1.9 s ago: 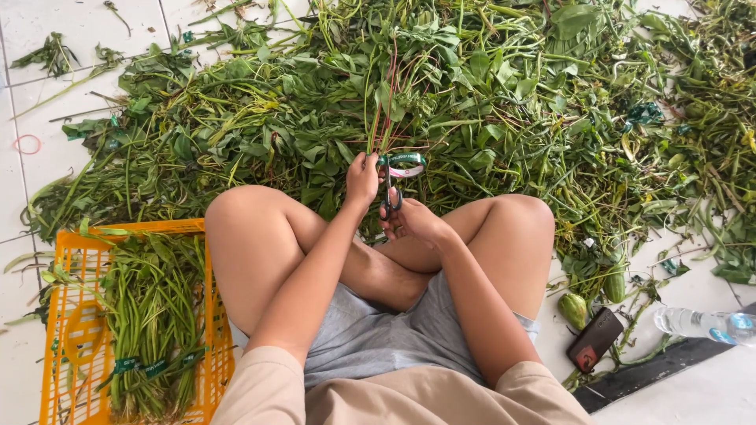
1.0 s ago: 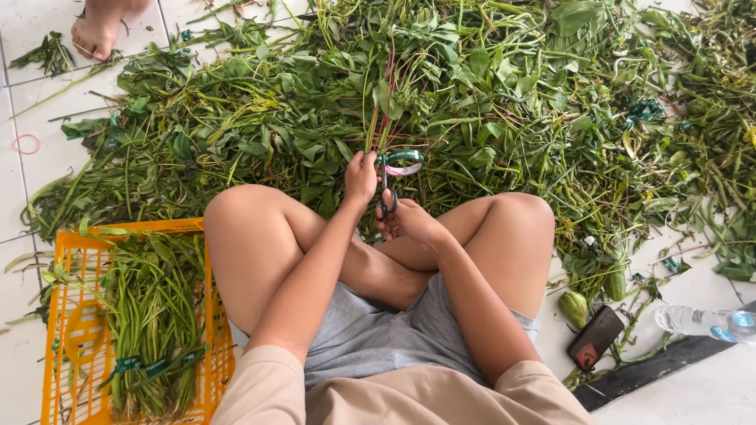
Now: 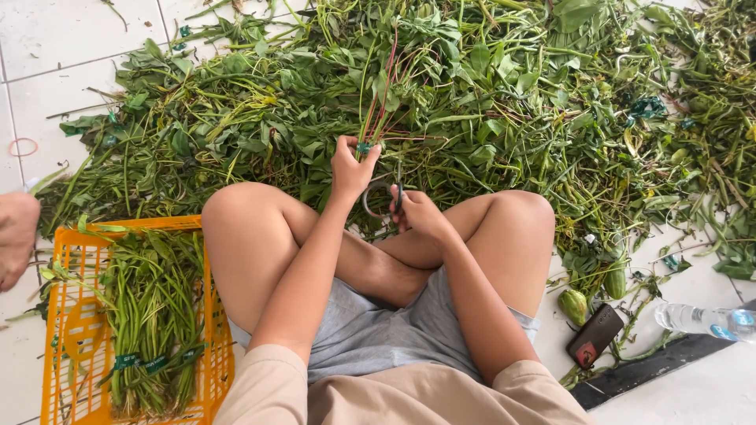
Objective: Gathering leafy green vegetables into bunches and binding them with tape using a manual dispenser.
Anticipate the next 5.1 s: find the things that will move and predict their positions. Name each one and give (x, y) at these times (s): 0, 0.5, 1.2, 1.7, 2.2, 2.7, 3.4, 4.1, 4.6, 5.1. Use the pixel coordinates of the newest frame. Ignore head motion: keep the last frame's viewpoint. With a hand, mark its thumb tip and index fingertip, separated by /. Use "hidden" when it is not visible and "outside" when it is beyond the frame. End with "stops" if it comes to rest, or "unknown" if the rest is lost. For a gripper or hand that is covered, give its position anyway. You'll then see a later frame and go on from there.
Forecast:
scissors: (398, 189) (394, 185) hidden hidden hidden hidden (399, 166) stops
roll of green tape: (380, 198) (387, 222) (393, 225) stops
taped bunch of red-stemmed greens: (385, 87) (381, 87) (294, 103) (73, 235) (109, 254) stops
bunch of red-stemmed leafy greens: hidden hidden hidden hidden hidden (374, 120) (362, 119) (348, 69) (343, 61) (327, 50)
left hand: (378, 144)/(359, 144) (361, 155)/(346, 148) (250, 221)/(242, 206) (149, 339)/(125, 330) (178, 263)/(159, 266) (384, 148)/(367, 141) (396, 147)/(386, 150) (406, 102)/(406, 108) (370, 105)/(367, 111) (352, 93)/(355, 89)
right hand: (393, 184)/(392, 210) (396, 199)/(406, 206) (413, 201)/(414, 199) (403, 202)/(405, 200) (402, 216)/(406, 203) (404, 201)/(407, 194) (418, 151)/(423, 147) (408, 133)/(409, 124) (430, 113)/(431, 100) (426, 126)/(432, 114)

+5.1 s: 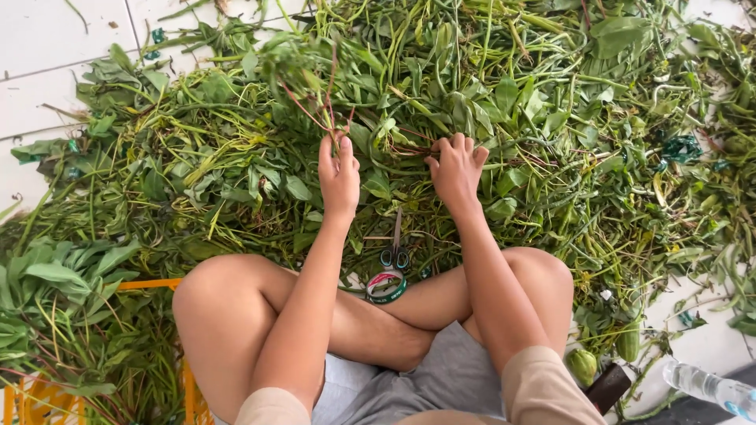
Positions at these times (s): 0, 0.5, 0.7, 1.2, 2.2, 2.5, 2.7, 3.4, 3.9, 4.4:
bunch of red-stemmed leafy greens: (313, 94) (259, 93) (255, 104) (257, 104) (228, 106) (305, 84) (323, 100) (338, 96) (343, 95) (348, 97)
left hand: (344, 141)/(348, 131) (309, 133)/(314, 121) (312, 133)/(311, 126) (350, 134)/(327, 145) (320, 136)/(286, 154) (381, 149)/(351, 161) (392, 162)/(364, 169) (369, 164)/(344, 165) (368, 165)/(343, 164) (375, 158)/(353, 162)
right hand: (429, 164)/(438, 152) (429, 152)/(448, 144) (432, 156)/(443, 141) (428, 155)/(433, 150) (475, 117)/(481, 117) (465, 127)/(461, 127) (421, 139)/(417, 143) (519, 102)/(541, 84) (578, 115)/(585, 100) (394, 182)/(388, 185)

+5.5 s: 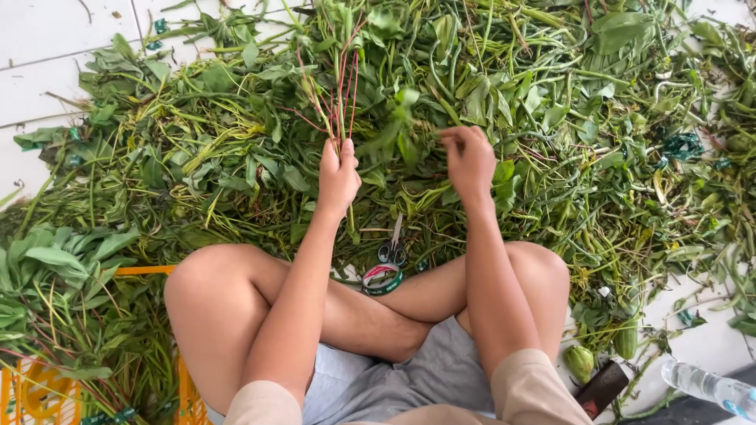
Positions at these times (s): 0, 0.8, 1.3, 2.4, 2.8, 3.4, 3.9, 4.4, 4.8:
bunch of red-stemmed leafy greens: (333, 80) (374, 78) (376, 79) (373, 84) (372, 87) (348, 71) (306, 69) (353, 78) (345, 89)
left hand: (345, 142)/(353, 149) (407, 168)/(402, 138) (394, 154)/(389, 166) (392, 154)/(383, 144) (400, 162)/(392, 158) (384, 147)/(373, 146) (355, 130)/(350, 143) (387, 146)/(378, 149) (400, 156)/(367, 143)
right hand: (444, 141)/(442, 138) (421, 155)/(418, 156) (412, 159)/(411, 141) (451, 198)/(462, 206) (473, 143)/(489, 145) (437, 159)/(430, 175) (501, 109)/(477, 110) (396, 155)/(386, 160) (380, 196)/(384, 201)

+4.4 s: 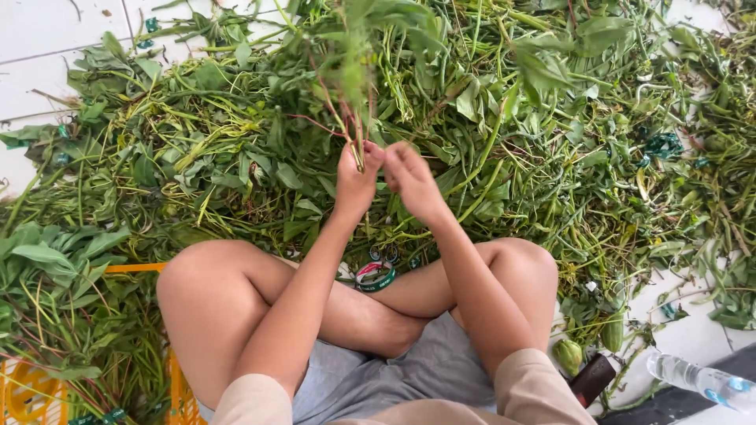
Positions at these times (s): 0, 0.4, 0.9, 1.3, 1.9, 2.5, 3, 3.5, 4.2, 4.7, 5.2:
roll of green tape: (376, 276) (376, 276) (376, 276) (376, 276) (376, 276) (376, 276) (376, 276) (367, 222) (395, 175) (392, 178) (384, 184)
bunch of red-stemmed leafy greens: (348, 77) (341, 87) (336, 88) (328, 86) (342, 76) (389, 106) (337, 86) (329, 91) (356, 98) (367, 102) (371, 111)
left hand: (382, 146)/(372, 148) (395, 155)/(362, 142) (358, 140)/(355, 144) (363, 142)/(350, 149) (372, 142)/(366, 149) (406, 179)/(396, 177) (359, 150)/(352, 155) (356, 151)/(345, 162) (391, 189)/(364, 178) (389, 192)/(371, 182) (384, 192)/(372, 185)
right hand: (391, 154)/(381, 159) (374, 195)/(378, 201) (425, 169)/(424, 162) (428, 145)/(430, 146) (441, 131)/(437, 135) (423, 136)/(423, 143) (391, 222)/(390, 219) (384, 237)/(383, 228) (379, 203)/(392, 197) (399, 183)/(406, 169) (401, 181)/(405, 182)

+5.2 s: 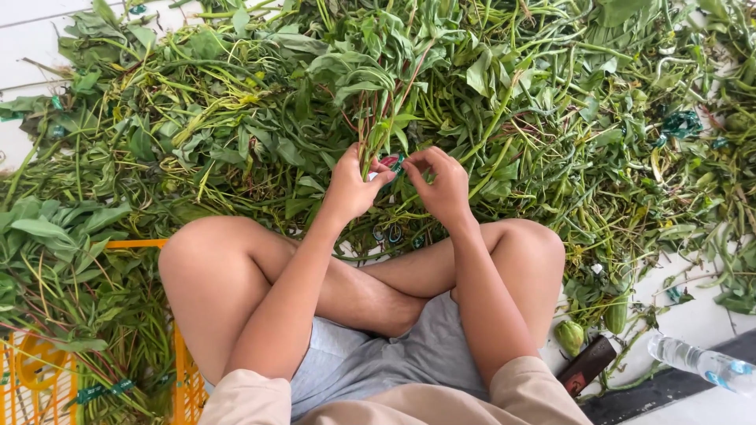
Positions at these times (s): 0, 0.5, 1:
roll of green tape: (389, 165) (403, 166) (444, 192)
bunch of red-stemmed leafy greens: (376, 89) (357, 83) (331, 79)
left hand: (388, 174)/(376, 167) (374, 171)/(357, 163) (362, 168)/(350, 156)
right hand: (406, 163)/(410, 163) (493, 134)/(487, 136) (436, 172)/(437, 171)

